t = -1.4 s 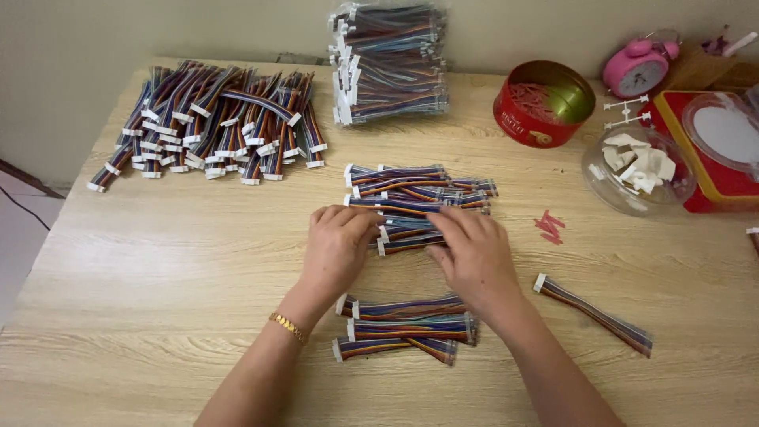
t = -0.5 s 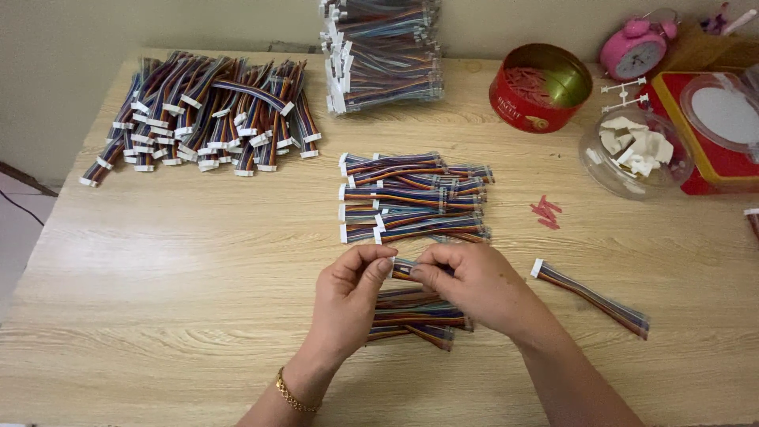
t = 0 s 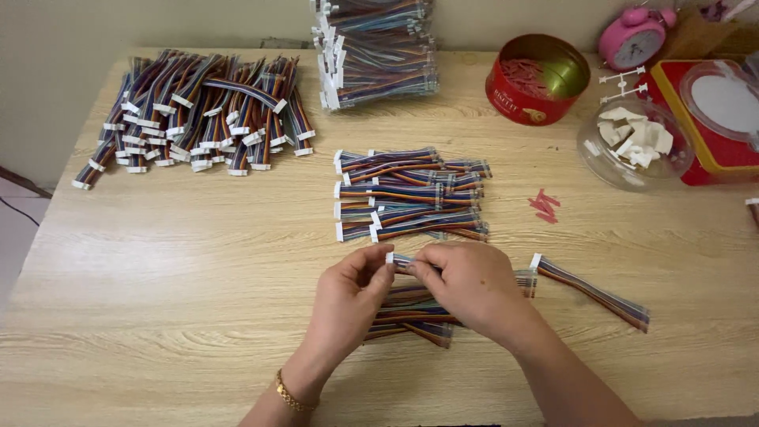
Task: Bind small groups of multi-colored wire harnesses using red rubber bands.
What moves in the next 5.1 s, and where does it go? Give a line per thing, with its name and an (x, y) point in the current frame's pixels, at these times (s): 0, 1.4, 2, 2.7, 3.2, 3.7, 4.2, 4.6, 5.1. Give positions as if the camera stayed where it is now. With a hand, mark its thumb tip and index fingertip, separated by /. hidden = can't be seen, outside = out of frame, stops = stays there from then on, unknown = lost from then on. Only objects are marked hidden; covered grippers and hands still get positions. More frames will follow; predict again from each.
multi-colored wire harness with white connector: (460, 273) (427, 272) (431, 253) (455, 259) (455, 269) (460, 276) (473, 276) (468, 282) (468, 283)
small red band: hidden hidden (550, 204) hidden hidden (398, 277) hidden hidden hidden
left hand: (391, 268)/(396, 251) (364, 267)/(362, 252) (377, 268)/(380, 248) (384, 273)/(386, 247) (393, 284)/(387, 252) (393, 284)/(390, 256) (397, 285)/(396, 262) (396, 285)/(383, 254) (397, 287)/(382, 251)
right hand: (413, 269)/(418, 269) (547, 217)/(553, 213) (557, 211)/(548, 197) (412, 288)/(407, 268) (403, 296)/(389, 241) (403, 298)/(396, 269) (409, 300)/(404, 276) (405, 308)/(396, 282) (410, 306)/(396, 274)

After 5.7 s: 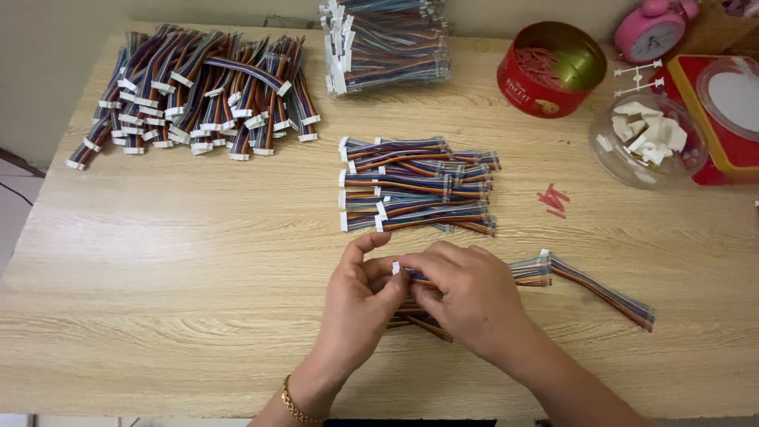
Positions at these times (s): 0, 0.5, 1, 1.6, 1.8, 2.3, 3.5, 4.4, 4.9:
multi-colored wire harness with white connector: (472, 273) (473, 273) (473, 274) (476, 272) (477, 275) (480, 279) (458, 247) (450, 248) (445, 253)
multi-colored wire harness with white connector: (599, 288) (599, 288) (599, 288) (599, 288) (599, 288) (599, 288) (600, 282) (481, 277) (477, 274)
small red band: hidden hidden (407, 278) (411, 272) (411, 273) (416, 273) (385, 251) (395, 260) (400, 265)
left hand: (401, 274)/(388, 238) (400, 276)/(393, 241) (393, 263)/(387, 241) (395, 265)/(397, 250) (396, 264)/(398, 252) (402, 266)/(414, 264) (371, 247)/(384, 245) (385, 257)/(394, 253) (390, 262)/(401, 259)
right hand: (414, 291)/(403, 262) (413, 293)/(402, 263) (411, 295)/(405, 265) (413, 290)/(412, 261) (413, 291)/(412, 259) (417, 292)/(419, 263) (553, 255)/(564, 238) (415, 273)/(429, 274) (411, 275)/(430, 283)

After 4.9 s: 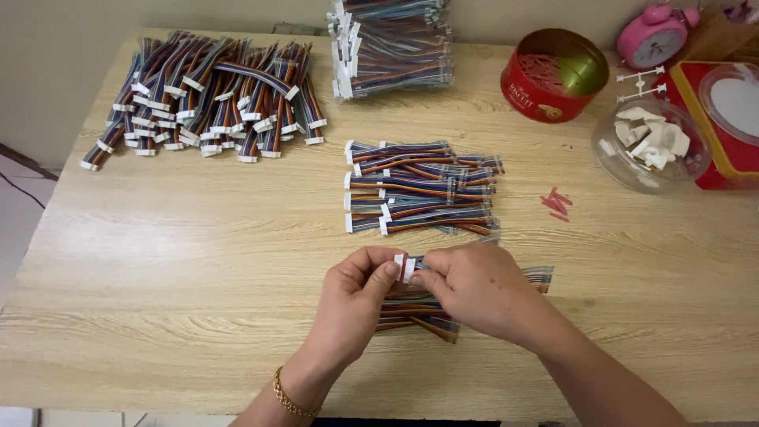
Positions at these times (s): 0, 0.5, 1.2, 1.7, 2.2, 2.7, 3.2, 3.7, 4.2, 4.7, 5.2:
multi-colored wire harness with white connector: (448, 255) (452, 265) (461, 272) (466, 275) stops
multi-colored wire harness with white connector: (480, 275) (480, 277) (488, 277) (496, 280) (495, 279) (496, 275) (497, 276) (496, 276) (491, 279) stops
small red band: (404, 267) (406, 271) (412, 273) (416, 276) (417, 280) (416, 279) (413, 276) (414, 276) (412, 281) (410, 279) hidden
left hand: (394, 264)/(405, 261) (397, 266)/(408, 264) (400, 268)/(412, 265) (405, 271)/(417, 269) (409, 275)/(421, 273) (408, 275)/(420, 273) (405, 271)/(417, 268) (404, 271)/(416, 268) (403, 277)/(414, 272) (400, 274)/(412, 272) (406, 278)/(419, 277)
right hand: (415, 277)/(433, 285) (414, 283)/(431, 288) (424, 280)/(441, 288) (428, 282)/(446, 289) (424, 284)/(443, 292) (427, 285)/(445, 291) (426, 282)/(448, 289) (424, 280)/(441, 286) (419, 286)/(439, 292) (420, 285)/(438, 290) (419, 289)/(430, 292)

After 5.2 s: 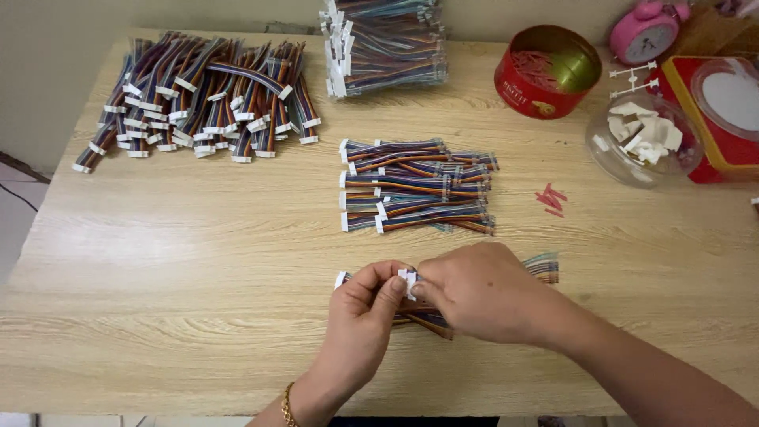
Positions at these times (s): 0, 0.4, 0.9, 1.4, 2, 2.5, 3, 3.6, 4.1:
multi-colored wire harness with white connector: (463, 275) (441, 254) (409, 273) (408, 284) stops
multi-colored wire harness with white connector: (484, 276) (492, 272) (532, 275) (572, 291) stops
multi-colored wire harness with white connector: (432, 216) (432, 216) (432, 216) (432, 216) (431, 212) (405, 217) (393, 190) (456, 237) (470, 262)
small red band: hidden hidden hidden hidden hidden (547, 191) (446, 217) (403, 248) (398, 261)
left hand: (401, 279)/(414, 277) (377, 255)/(391, 252) (353, 272)/(357, 263) (397, 229)/(378, 200) (387, 227)/(378, 205) (365, 234)/(366, 215) (368, 217)/(368, 200) (373, 246)/(379, 234) (387, 257)/(387, 235)
right hand: (414, 289)/(424, 292) (432, 273)/(446, 282) (476, 278)/(474, 280) (551, 232)/(554, 228) (553, 218)/(558, 216) (531, 210)/(529, 210) (459, 225)/(447, 224) (408, 272)/(401, 236) (404, 279)/(402, 246)

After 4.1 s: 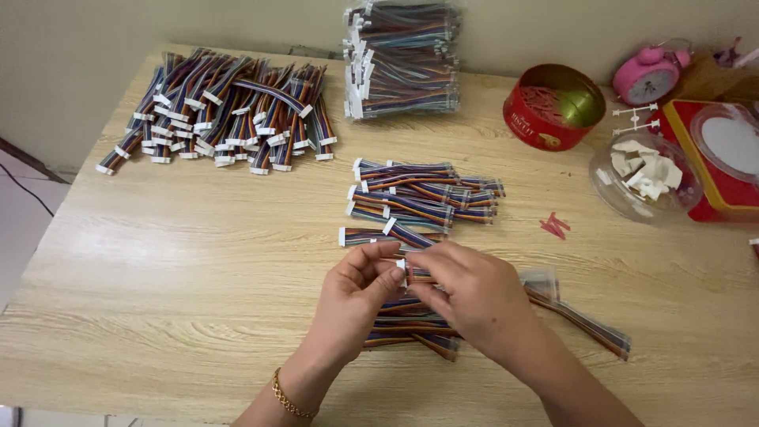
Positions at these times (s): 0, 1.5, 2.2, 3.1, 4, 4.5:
multi-colored wire harness with white connector: (574, 317) (574, 317) (574, 317) (574, 317) (507, 304) (479, 279)
multi-colored wire harness with white connector: (477, 279) (484, 286) (479, 288) (446, 261) (452, 260) (459, 273)
left hand: (396, 269)/(397, 249) (404, 274)/(397, 242) (401, 274)/(394, 246) (394, 257)/(398, 250) (383, 258)/(387, 245) (395, 270)/(401, 261)
right hand: (412, 291)/(413, 259) (420, 298)/(411, 267) (417, 295)/(409, 262) (462, 283)/(462, 238) (456, 292)/(450, 296) (415, 278)/(430, 287)

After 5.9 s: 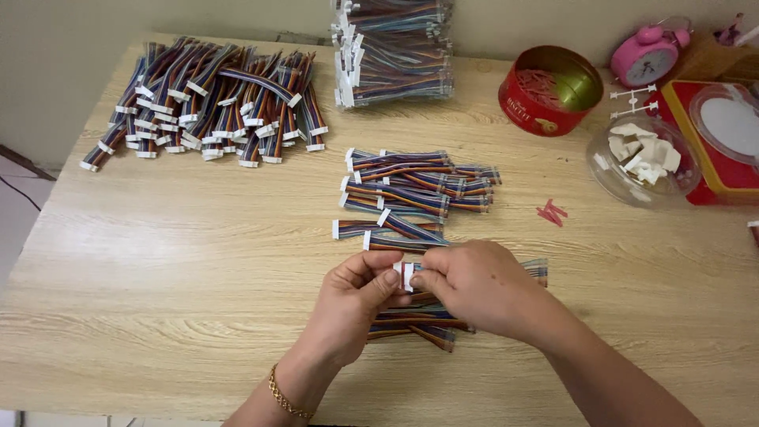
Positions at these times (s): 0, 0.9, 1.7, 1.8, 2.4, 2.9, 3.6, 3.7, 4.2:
multi-colored wire harness with white connector: (477, 275) (494, 268) (471, 290) (477, 295) (572, 296) stops
multi-colored wire harness with white connector: (463, 273) (437, 280) (452, 288) (433, 284) (415, 281) stops
multi-colored wire harness with white connector: (417, 244) (417, 244) (417, 244) (417, 244) (425, 243) (416, 234) (424, 234) (427, 236) (448, 243)
small red band: hidden hidden hidden hidden hidden hidden (566, 196) (553, 201) (431, 250)
left hand: (393, 272)/(400, 260) (376, 267)/(385, 254) (395, 280)/(393, 278) (392, 288)/(394, 283) (374, 246)/(367, 229) (367, 254)/(365, 241) (376, 252)/(377, 239) (377, 249)/(378, 234) (394, 252)/(400, 236)
right hand: (417, 280)/(433, 285) (431, 266)/(442, 274) (411, 291)/(418, 296) (425, 298)/(435, 306) (560, 232)/(564, 224) (565, 207)/(571, 209) (572, 209)/(572, 199) (557, 207)/(549, 193) (448, 242)/(438, 241)

